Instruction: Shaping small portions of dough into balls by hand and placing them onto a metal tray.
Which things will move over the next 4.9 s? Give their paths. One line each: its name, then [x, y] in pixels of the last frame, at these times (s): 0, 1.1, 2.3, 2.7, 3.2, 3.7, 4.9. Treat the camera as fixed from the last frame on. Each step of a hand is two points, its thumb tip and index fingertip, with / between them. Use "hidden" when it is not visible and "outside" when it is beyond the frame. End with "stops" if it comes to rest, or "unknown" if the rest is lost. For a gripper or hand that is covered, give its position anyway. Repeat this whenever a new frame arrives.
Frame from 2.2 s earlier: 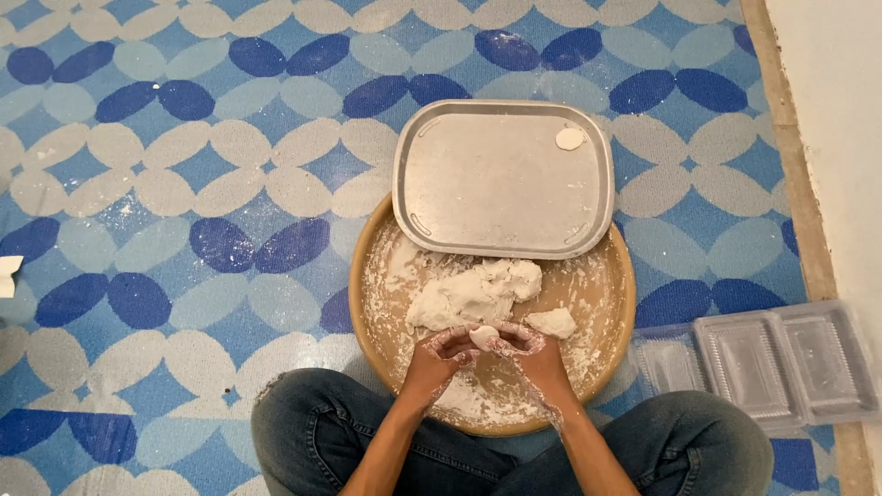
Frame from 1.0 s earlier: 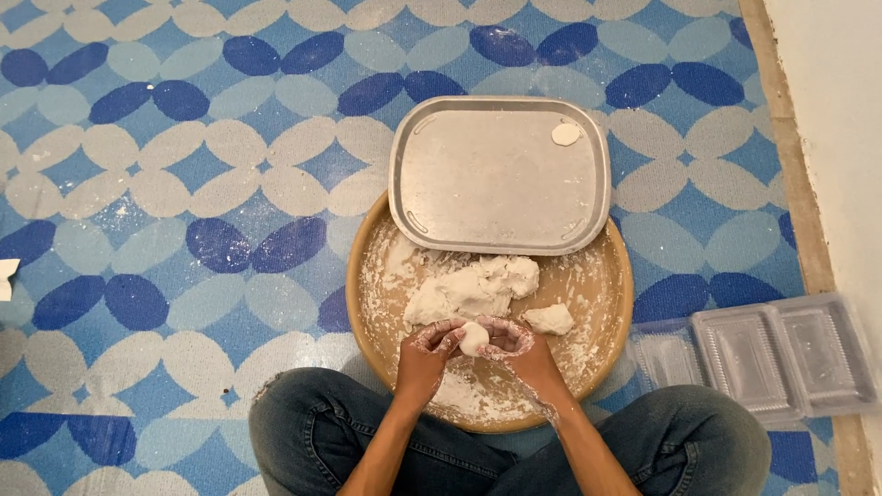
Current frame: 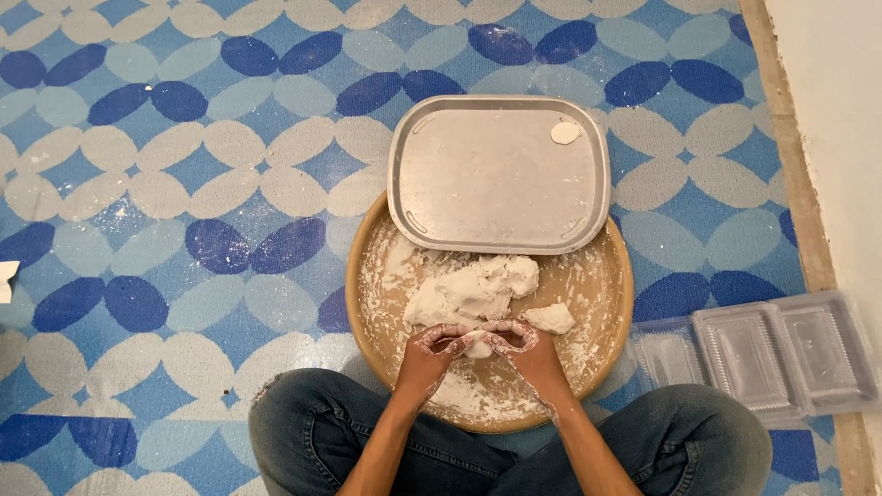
small flattened dough disc: [477, 343] [471, 331] [417, 337] [432, 339] hidden hidden [433, 358]
left hand: [470, 345]/[466, 332] [463, 341]/[463, 320] [385, 310]/[416, 296] [395, 313]/[426, 288] [506, 342]/[479, 299] [519, 350]/[486, 292] [380, 323]/[433, 289]
right hand: [490, 342]/[494, 327] [487, 348]/[492, 313] [490, 388]/[444, 359] [471, 399]/[445, 343] [476, 341]/[451, 343] [466, 349]/[452, 349] [427, 404]/[430, 347]

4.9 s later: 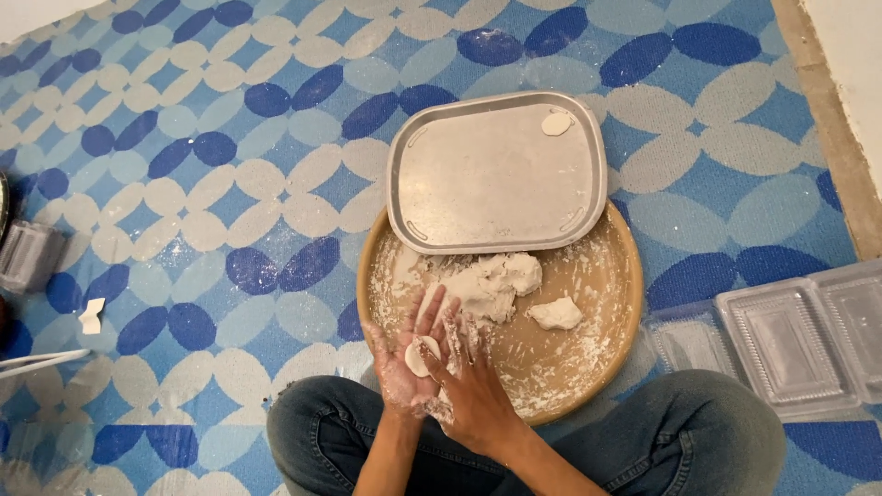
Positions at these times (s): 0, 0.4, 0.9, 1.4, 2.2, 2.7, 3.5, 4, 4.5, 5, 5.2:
small flattened dough disc: [422, 355] [418, 352] [432, 343] hidden hidden [447, 344] hidden hidden hidden [466, 323] [455, 333]
left hand: [363, 324]/[420, 287] [365, 317]/[421, 285] [390, 305]/[435, 281] [483, 331]/[473, 300] [499, 368]/[488, 298] [436, 316]/[457, 281] [477, 339]/[472, 320] [501, 364]/[470, 286] [499, 365]/[480, 286] [503, 362]/[477, 283] [513, 388]/[484, 296]
right hand: [420, 400]/[419, 345] [414, 408]/[417, 355] [422, 399]/[428, 342] [468, 344]/[450, 338] [464, 360]/[464, 316] [464, 330]/[440, 334] [455, 344]/[449, 320] [464, 370]/[449, 345] [461, 353]/[462, 355] [463, 346]/[449, 304] [453, 340]/[443, 317]

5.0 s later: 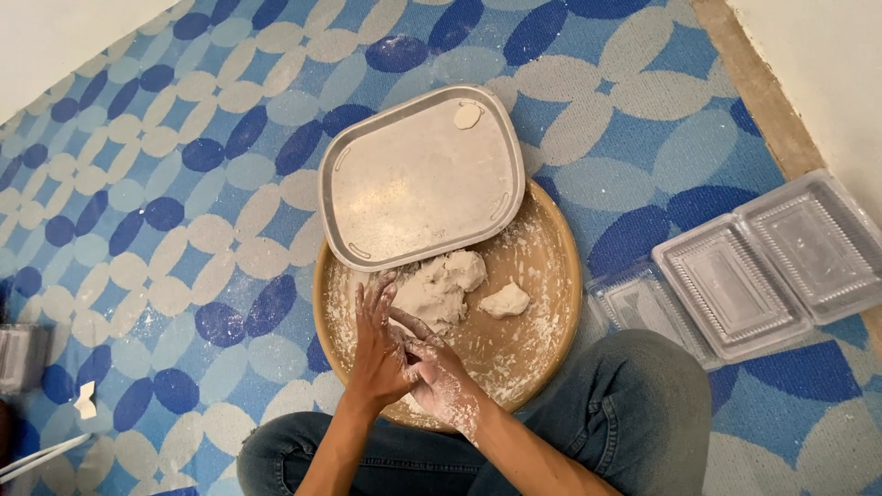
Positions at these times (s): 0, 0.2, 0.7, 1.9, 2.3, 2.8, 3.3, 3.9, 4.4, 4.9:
small flattened dough disc: [401, 329] [388, 342] [388, 347] [418, 345] [413, 335] [424, 329] [418, 319] [419, 322] [428, 337] [422, 349]
left hand: [440, 360]/[400, 289] [447, 385]/[402, 300] [444, 408]/[406, 327] [416, 359]/[417, 344] [402, 348]/[406, 344] [413, 337]/[420, 318] [404, 324]/[409, 314] [399, 322]/[403, 308] [391, 330]/[411, 332] [397, 330]/[429, 328]
right hand: [403, 352]/[387, 313] [391, 348]/[382, 327] [401, 353]/[388, 325] [428, 354]/[419, 309] [425, 345]/[427, 322] [434, 327]/[433, 314] [435, 325]/[439, 304] [432, 320]/[433, 302] [429, 328]/[423, 305] [414, 339]/[415, 320]

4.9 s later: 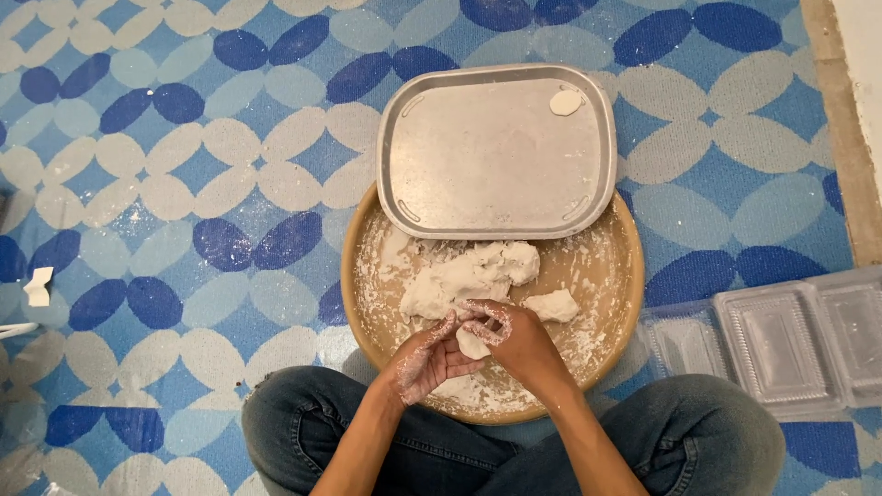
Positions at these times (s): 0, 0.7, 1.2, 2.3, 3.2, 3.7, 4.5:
small flattened dough disc: [473, 342] [410, 287] [448, 301] [443, 299] [458, 287] [484, 306] [481, 313]
left hand: [452, 317]/[478, 321] [375, 285]/[408, 278] [403, 302]/[447, 300] [404, 307]/[438, 280] [405, 289]/[450, 278] [448, 285]/[483, 300] [447, 277]/[461, 260]
right hand: [471, 331]/[469, 310] [490, 400]/[461, 375] [473, 367]/[449, 313] [474, 351]/[448, 294] [472, 341]/[456, 278] [485, 314]/[493, 270] [474, 332]/[481, 280]

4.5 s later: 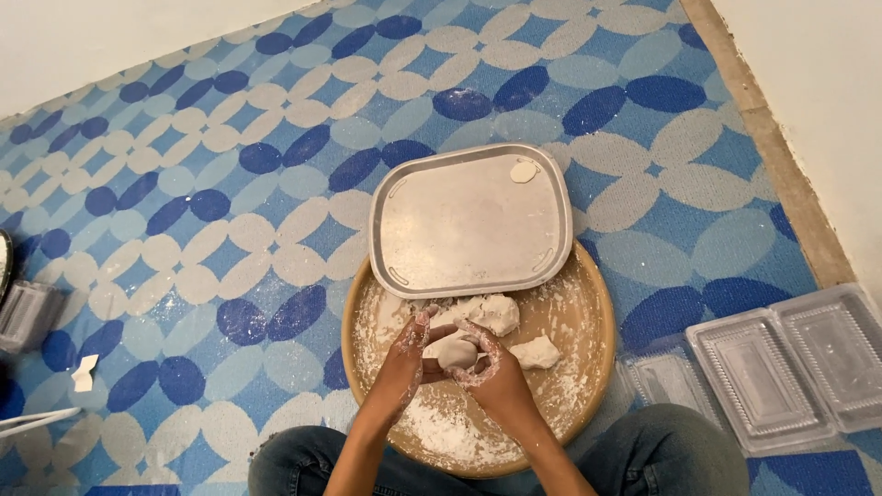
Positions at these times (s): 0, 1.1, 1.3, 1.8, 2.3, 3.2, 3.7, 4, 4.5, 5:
small flattened dough disc: [458, 355] [450, 360] [458, 350] [455, 350] [485, 308] [529, 157] [530, 155] [540, 155] stops
small rough dough lump: [536, 353] [536, 353] [536, 353] [536, 353] [536, 353] [536, 353] [536, 353] [536, 353] [548, 314] [550, 327]
left hand: [419, 323]/[437, 309] [427, 336]/[438, 309] [449, 354]/[453, 320] [443, 359]/[433, 312] [477, 309]/[477, 295] [526, 180]/[516, 153] [521, 176]/[513, 153] [488, 202]/[484, 197] [459, 323]/[458, 307] [535, 351]/[520, 312]
right hand: [454, 375]/[457, 325] [467, 378]/[468, 351] [474, 368]/[477, 344] [470, 371]/[475, 342] [497, 308]/[497, 296] [546, 163]/[537, 156] [553, 153]/[548, 148] [521, 188]/[537, 190] [559, 312]/[556, 307] [567, 333]/[555, 310]

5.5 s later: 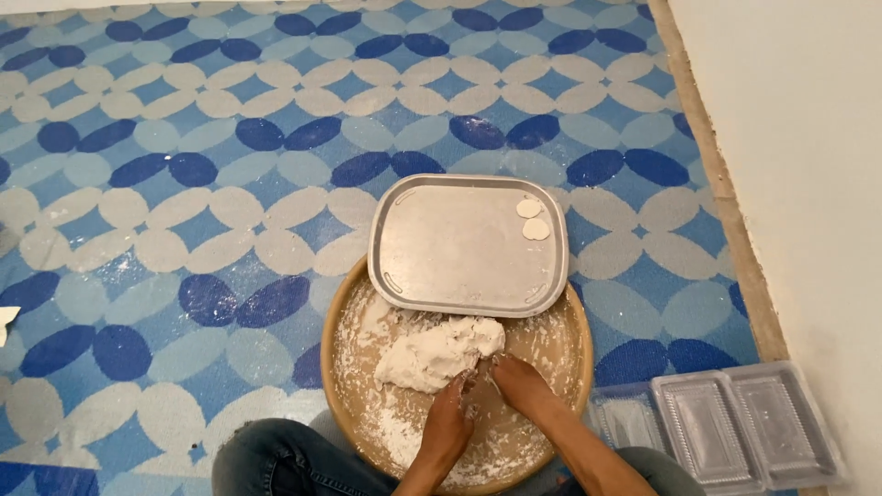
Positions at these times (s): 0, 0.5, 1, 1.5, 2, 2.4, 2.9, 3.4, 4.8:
tiny dough piece: hidden hidden hidden hidden [469, 396] [456, 396] [461, 400] [455, 398] [466, 421]
left hand: [459, 416]/[472, 383] [444, 423]/[457, 391] [448, 418]/[460, 393] [447, 433]/[461, 395] [469, 416]/[470, 397] [458, 409]/[456, 382] [458, 419]/[461, 388] [455, 409]/[455, 394] [456, 413]/[456, 380]
right hand: [511, 384]/[498, 381] [508, 377]/[505, 375] [514, 384]/[507, 376] [502, 376]/[498, 366] [486, 393]/[482, 381] [468, 405]/[468, 389] [474, 406]/[471, 388] [461, 431]/[454, 384] [442, 431]/[447, 416]

